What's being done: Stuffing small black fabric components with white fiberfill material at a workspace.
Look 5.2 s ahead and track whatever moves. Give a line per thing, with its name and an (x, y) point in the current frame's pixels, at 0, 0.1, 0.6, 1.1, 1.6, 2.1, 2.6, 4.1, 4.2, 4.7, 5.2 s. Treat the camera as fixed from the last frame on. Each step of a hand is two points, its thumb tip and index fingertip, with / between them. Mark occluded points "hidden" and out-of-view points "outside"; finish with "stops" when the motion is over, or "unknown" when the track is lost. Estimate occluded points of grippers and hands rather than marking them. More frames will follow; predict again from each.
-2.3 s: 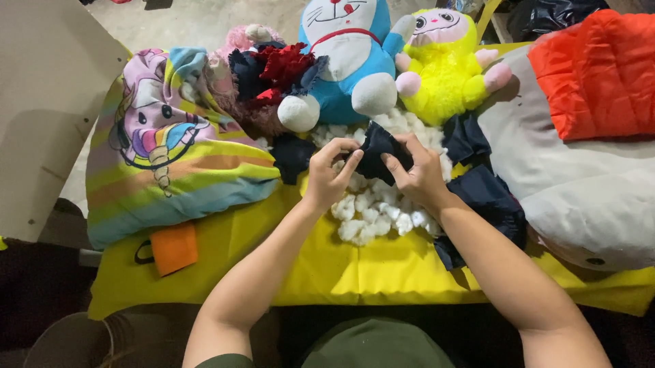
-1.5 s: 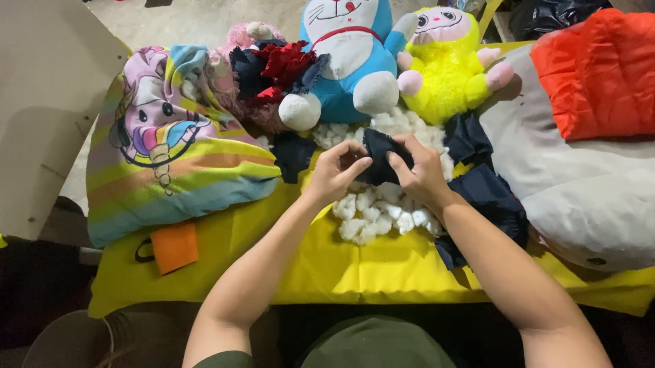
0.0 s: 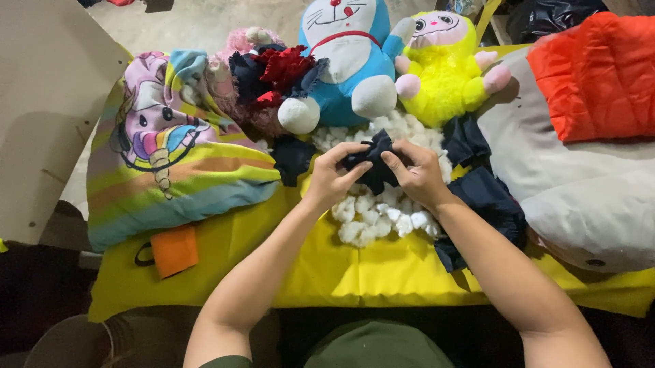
left hand: (369, 162)/(367, 145) (371, 164)/(369, 147) (373, 165)/(370, 151) (374, 168)/(370, 146) (375, 171)/(371, 155) (374, 178)/(368, 165) (369, 167)/(355, 167) (361, 166)/(360, 159) (361, 164)/(361, 160) (358, 161)/(359, 151) (366, 164)/(364, 159)
right hand: (383, 149)/(386, 155) (383, 149)/(384, 154) (385, 150)/(384, 148) (387, 149)/(387, 151) (383, 151)/(383, 151) (379, 170)/(375, 148) (375, 170)/(374, 148) (382, 161)/(380, 148) (382, 159)/(381, 150) (387, 157)/(378, 152) (384, 156)/(375, 155)

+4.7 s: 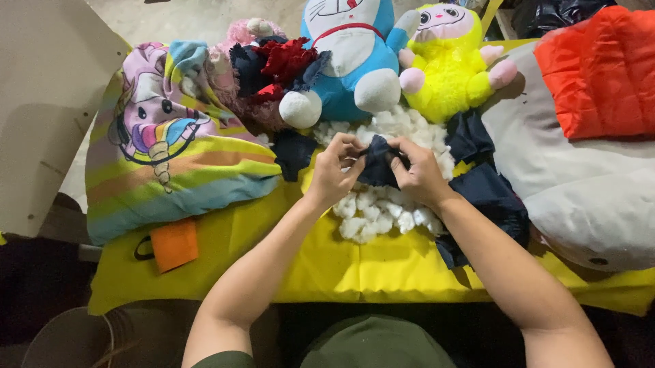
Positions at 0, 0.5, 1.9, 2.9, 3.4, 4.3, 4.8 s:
left hand: (360, 156)/(362, 146) (368, 160)/(366, 155) (370, 162)/(369, 158) (371, 165)/(371, 156) (360, 157)/(362, 157) (377, 166)/(368, 156) (375, 165)/(369, 156)
right hand: (390, 152)/(380, 147) (386, 151)/(378, 150) (382, 155)/(383, 151) (380, 157)/(382, 154) (398, 156)/(392, 148) (391, 155)/(390, 138) (380, 160)/(382, 146)

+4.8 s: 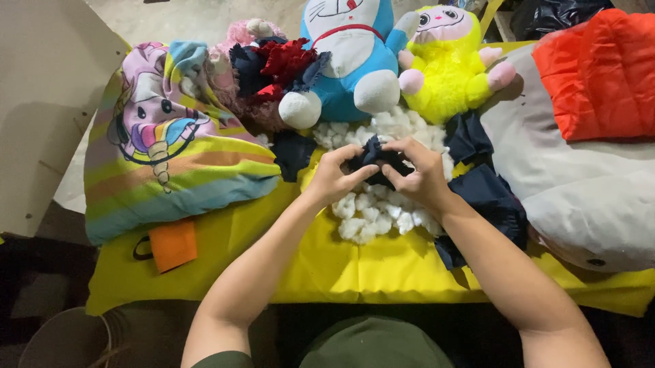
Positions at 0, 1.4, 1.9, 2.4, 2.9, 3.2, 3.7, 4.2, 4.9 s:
small black fabric pouch: (379, 162) (398, 150) (390, 145) (387, 150) (377, 155) (378, 155) (378, 155) (378, 156) (382, 152)
left hand: (375, 166)/(369, 156) (373, 159)/(365, 134) (359, 155)/(372, 146) (369, 156)/(363, 143) (360, 146)/(354, 147) (365, 149)/(360, 151) (360, 147)/(357, 148) (362, 149)/(362, 150) (363, 150)/(356, 150)
right hand: (380, 160)/(382, 146) (419, 145)/(418, 133) (397, 145)/(405, 136) (388, 151)/(403, 136) (381, 155)/(390, 140) (383, 153)/(389, 140) (383, 151)/(390, 140) (384, 152)/(389, 141) (388, 143)/(403, 126)

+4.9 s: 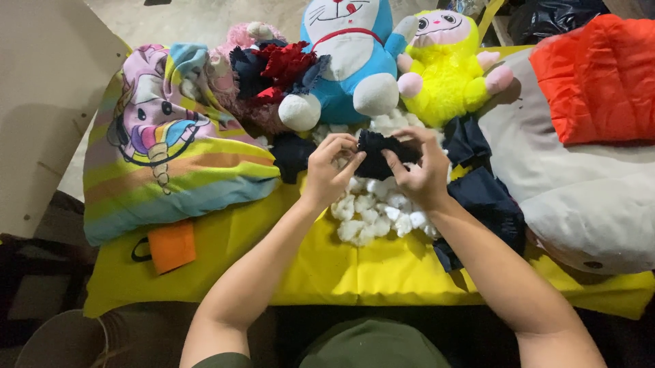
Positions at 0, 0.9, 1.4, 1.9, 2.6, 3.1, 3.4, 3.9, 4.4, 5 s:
small black fabric pouch: (381, 154) (380, 149) (381, 154) (381, 152) (382, 157) (378, 161) (374, 153) (372, 153) (371, 157) (368, 159)
left hand: (362, 152)/(355, 152) (363, 153)/(356, 149) (371, 163)/(365, 159) (364, 153)/(354, 156) (365, 154)/(369, 154) (372, 167)/(368, 173) (363, 161)/(365, 151) (364, 165)/(362, 151) (377, 170)/(370, 151) (379, 169)/(372, 160)
right hand: (387, 145)/(402, 128) (388, 147)/(403, 134) (389, 146)/(402, 135) (388, 146)/(401, 136) (388, 147)/(401, 135) (387, 148)/(398, 142) (384, 152)/(390, 138) (388, 154)/(390, 137) (379, 154)/(387, 149) (383, 161)/(384, 150)

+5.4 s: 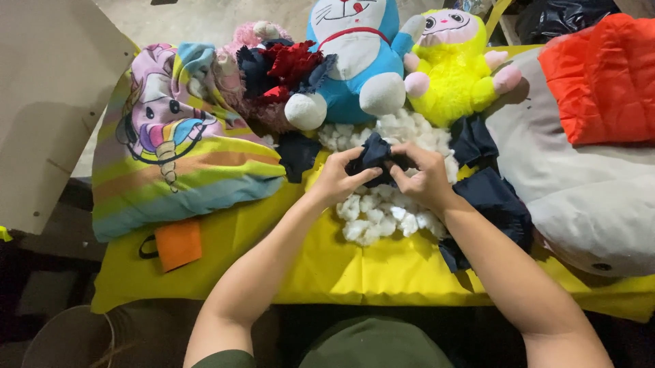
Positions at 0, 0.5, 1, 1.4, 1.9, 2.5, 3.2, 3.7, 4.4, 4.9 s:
small black fabric pouch: (374, 159) (375, 162) (378, 159) (378, 155) (387, 156) (401, 144) (390, 157) (387, 155) (382, 154) (379, 155)
left hand: (380, 167)/(377, 159) (377, 163)/(375, 163) (372, 168)/(372, 163) (374, 164)/(364, 159) (377, 169)/(368, 158) (364, 166)/(373, 141) (378, 169)/(371, 157) (377, 174)/(373, 161) (372, 171)/(367, 161) (373, 172)/(365, 166)
right hand: (390, 162)/(387, 153) (388, 162)/(384, 157) (395, 158)/(392, 151) (380, 162)/(387, 142) (399, 158)/(398, 149) (415, 147)/(415, 139) (394, 157)/(394, 144) (388, 160)/(394, 143) (377, 160)/(387, 143) (376, 162)/(387, 145)

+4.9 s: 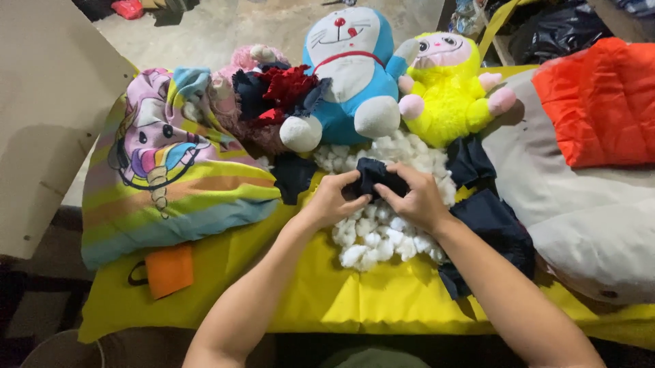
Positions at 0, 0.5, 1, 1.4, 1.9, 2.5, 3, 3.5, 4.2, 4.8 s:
small black fabric pouch: (376, 178) (377, 178) (378, 179) (382, 179) (381, 178) (380, 182) (380, 184) (382, 181) (381, 180) (394, 172)
left hand: (369, 195)/(361, 189) (370, 194)/(363, 190) (368, 194)/(363, 189) (372, 194)/(366, 186) (364, 190)/(366, 184) (371, 199)/(365, 192) (370, 200)/(368, 194) (369, 195)/(363, 190) (372, 193)/(366, 187) (372, 188)/(373, 168)
right hand: (373, 186)/(383, 168) (374, 184)/(382, 169) (377, 186)/(385, 170) (379, 189)/(384, 181) (371, 191)/(382, 170) (374, 191)/(383, 170) (377, 192)/(384, 182) (386, 188)/(387, 182) (379, 187)/(380, 180) (407, 175)/(403, 172)

